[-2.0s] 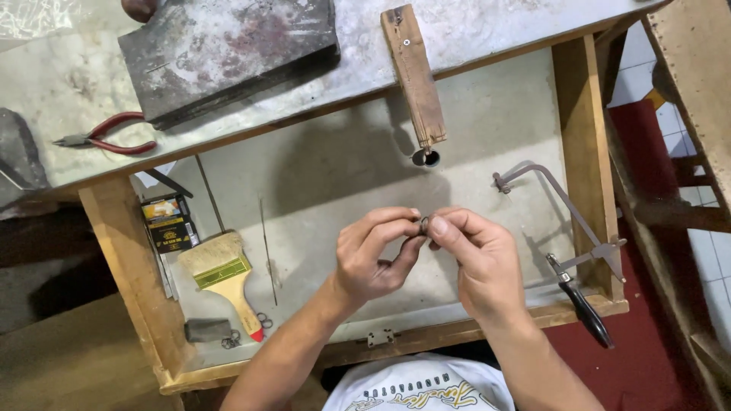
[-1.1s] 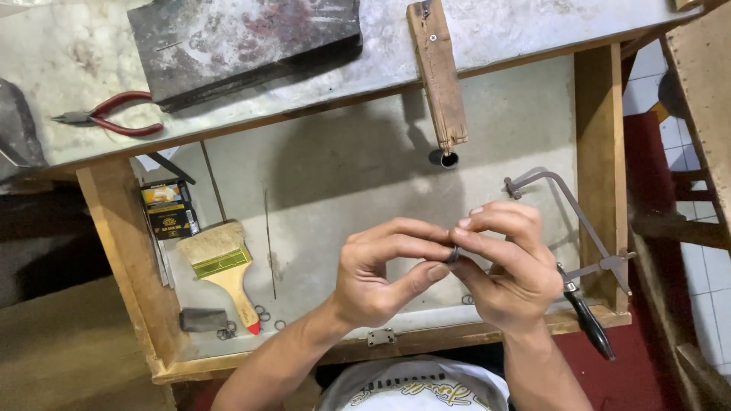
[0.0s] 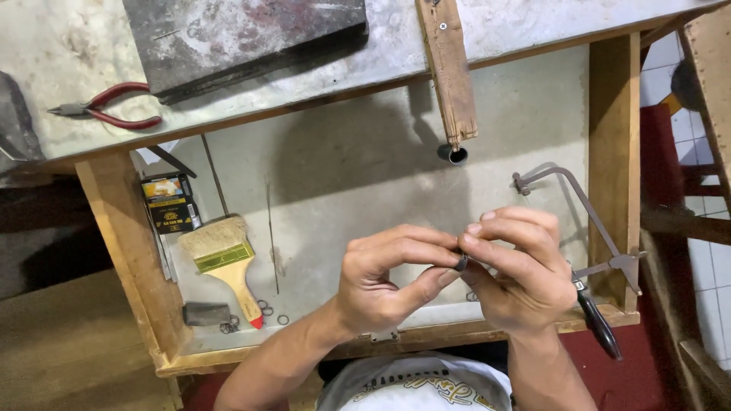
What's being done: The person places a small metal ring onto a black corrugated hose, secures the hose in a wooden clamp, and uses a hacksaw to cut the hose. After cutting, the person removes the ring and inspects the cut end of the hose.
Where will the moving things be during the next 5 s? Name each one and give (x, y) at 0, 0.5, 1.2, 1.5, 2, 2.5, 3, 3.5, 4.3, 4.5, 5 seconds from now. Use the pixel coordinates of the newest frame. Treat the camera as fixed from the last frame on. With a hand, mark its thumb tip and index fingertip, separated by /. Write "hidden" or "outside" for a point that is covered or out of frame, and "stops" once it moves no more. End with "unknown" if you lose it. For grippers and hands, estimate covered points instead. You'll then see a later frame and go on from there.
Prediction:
black corrugated hose (coil): (452, 153) (452, 153) (452, 153) (452, 153) (452, 153) (452, 153) (452, 153) (444, 183) (456, 239) (459, 234) (463, 241)
small metal ring: (461, 260) (459, 250) (456, 249) (460, 264) (459, 269) (513, 220) (435, 201) (433, 208) (429, 223) (430, 222) (432, 228)
left hand: (454, 271)/(457, 264) (453, 259)/(457, 251) (452, 257)/(456, 248) (452, 270)/(458, 266) (453, 273)/(457, 271) (473, 265)/(472, 240) (429, 207)/(430, 202) (411, 196)/(411, 184) (424, 230)/(428, 227) (425, 230)/(429, 227) (429, 236)/(431, 232)
right hand: (449, 254)/(462, 239) (442, 249)/(458, 229) (443, 244)/(456, 228) (453, 247)/(461, 243) (450, 252)/(459, 247) (501, 221)/(513, 202) (441, 204)/(447, 186) (443, 191)/(452, 176) (439, 249)/(449, 209) (445, 240)/(447, 212) (445, 247)/(453, 222)

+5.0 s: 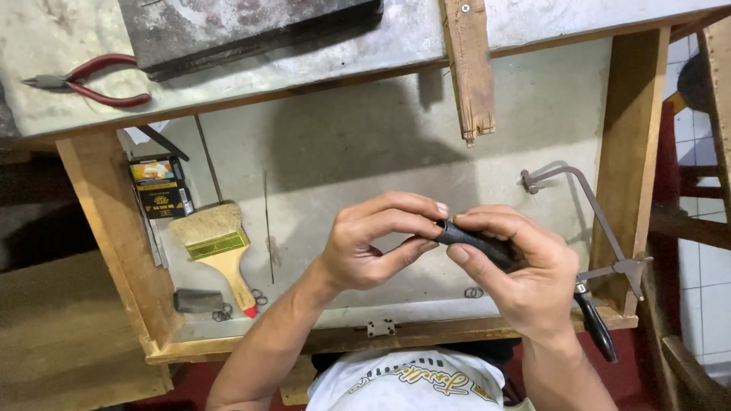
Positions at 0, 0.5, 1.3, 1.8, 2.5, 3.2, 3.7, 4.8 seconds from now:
black corrugated hose (coil): (475, 244) (483, 251) (486, 255) (488, 268) (488, 278) (486, 280) (476, 246) (460, 229)
left hand: (439, 238)/(442, 234) (439, 248)/(442, 240) (439, 251)/(445, 243) (437, 257)/(444, 254) (437, 263)/(443, 262) (435, 266)/(441, 266) (437, 242)/(441, 237) (436, 214)/(441, 213)
right hand: (453, 248)/(463, 222) (450, 254)/(464, 228) (451, 257)/(467, 233) (452, 266)/(472, 242) (450, 275)/(471, 252) (449, 279)/(470, 256) (448, 255)/(464, 226) unknown

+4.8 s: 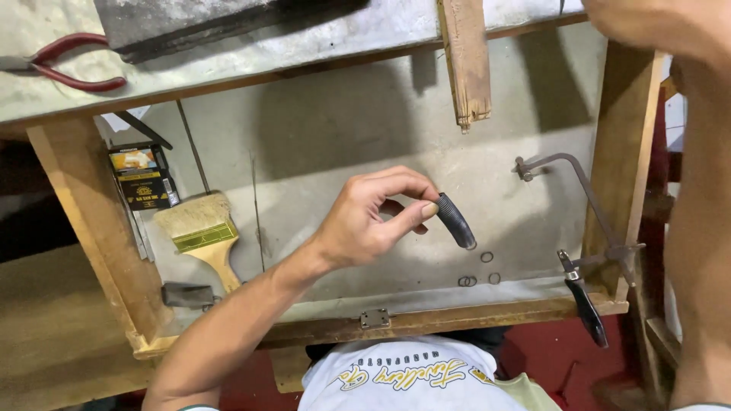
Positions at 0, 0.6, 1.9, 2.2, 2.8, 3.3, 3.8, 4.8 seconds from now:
black corrugated hose (coil): (456, 220) (475, 237) (480, 250) (480, 250) (480, 251) (479, 250) (480, 251) (481, 256)
thin metal needle file: hidden (586, 259) (598, 266) (598, 269) (599, 271) stops
left hand: (431, 205)/(436, 204) (458, 220)/(460, 219) (468, 229)/(470, 230) stops

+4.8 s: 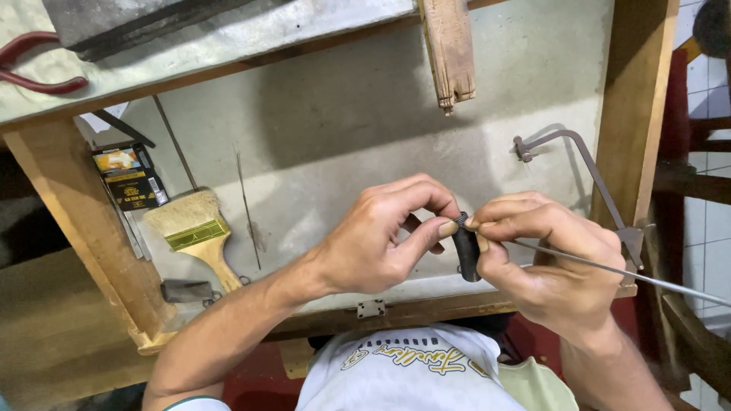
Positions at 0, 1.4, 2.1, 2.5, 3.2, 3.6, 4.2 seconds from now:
black corrugated hose (coil): (466, 248) (470, 245) (469, 285) (468, 291) (467, 239) (467, 238) (485, 227)
thin metal needle file: (596, 265) (529, 304) (503, 326) (499, 335) (535, 299) (537, 293) (561, 292)
left hand: (450, 224)/(455, 223) (447, 229)/(452, 227) (435, 253)/(441, 255) (435, 256)/(441, 259) (445, 222)/(450, 221) (445, 215)/(449, 215) (458, 12)/outside
right hand: (484, 231)/(492, 234) (468, 251)/(486, 234) (447, 282)/(471, 267) (443, 286)/(471, 273) (462, 242)/(480, 227) (463, 236)/(479, 220) (487, 232)/(501, 213)

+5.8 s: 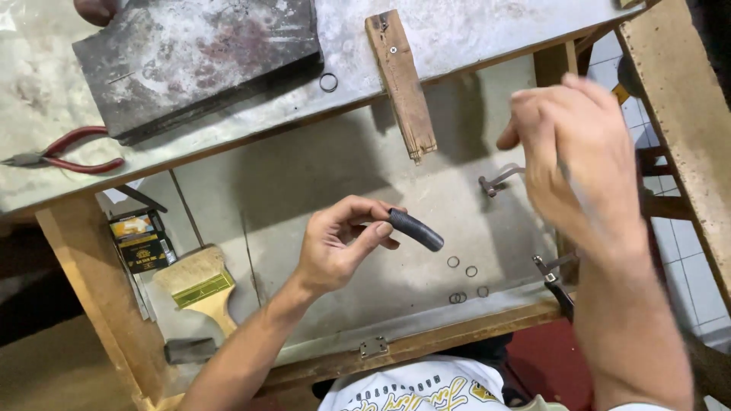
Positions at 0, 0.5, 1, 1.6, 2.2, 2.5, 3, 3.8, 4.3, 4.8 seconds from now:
black corrugated hose (coil): (417, 229) (411, 224) (439, 185) (411, 176) (407, 156) (402, 152) (399, 154) (398, 154) (398, 149) (394, 150)
thin metal needle file: (583, 200) hidden hidden hidden hidden hidden hidden hidden outside outside
left hand: (387, 228)/(387, 219) (383, 231)/(380, 224) (418, 215)/(407, 195) (414, 183)/(420, 169) (417, 177)/(418, 153) (415, 165)/(420, 149) (412, 159)/(421, 146) (407, 155)/(418, 148) (418, 178)/(410, 139) (418, 179)/(401, 141)

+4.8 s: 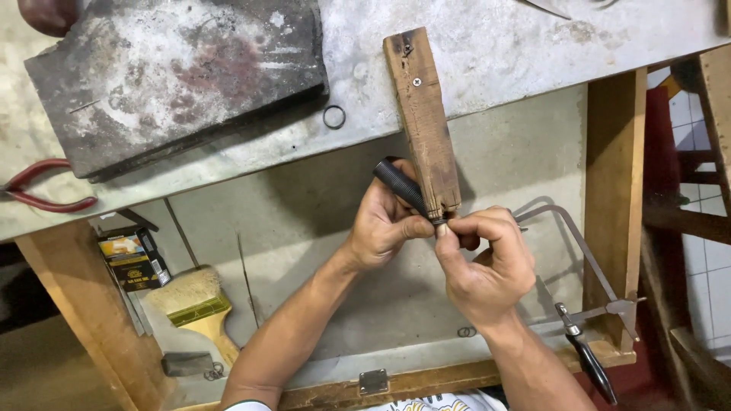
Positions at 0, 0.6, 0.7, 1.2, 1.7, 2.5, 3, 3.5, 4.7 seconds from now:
black corrugated hose (coil): (408, 191) (409, 194) (411, 194) (414, 195) (417, 197) (421, 203) (421, 204) (419, 202) (411, 198)
hacksaw with black handle: (577, 275) (577, 275) (577, 275) (577, 275) (574, 274) (467, 239) (470, 215) (467, 216) (477, 213)
left hand: (433, 224)/(418, 174) (439, 224)/(425, 179) (439, 226)/(427, 178) (436, 226)/(444, 198) (427, 227)/(450, 218) (429, 230)/(455, 224) (429, 229)/(451, 223) (427, 225)/(445, 213) (425, 231)/(454, 186)
right hand: (445, 216)/(453, 224) (445, 216)/(450, 223) (444, 217)/(450, 224) (451, 230)/(456, 226) (561, 333)/(600, 319) (467, 289)/(451, 257) (478, 272)/(448, 260) (476, 262)/(453, 258) (467, 269)/(433, 270)

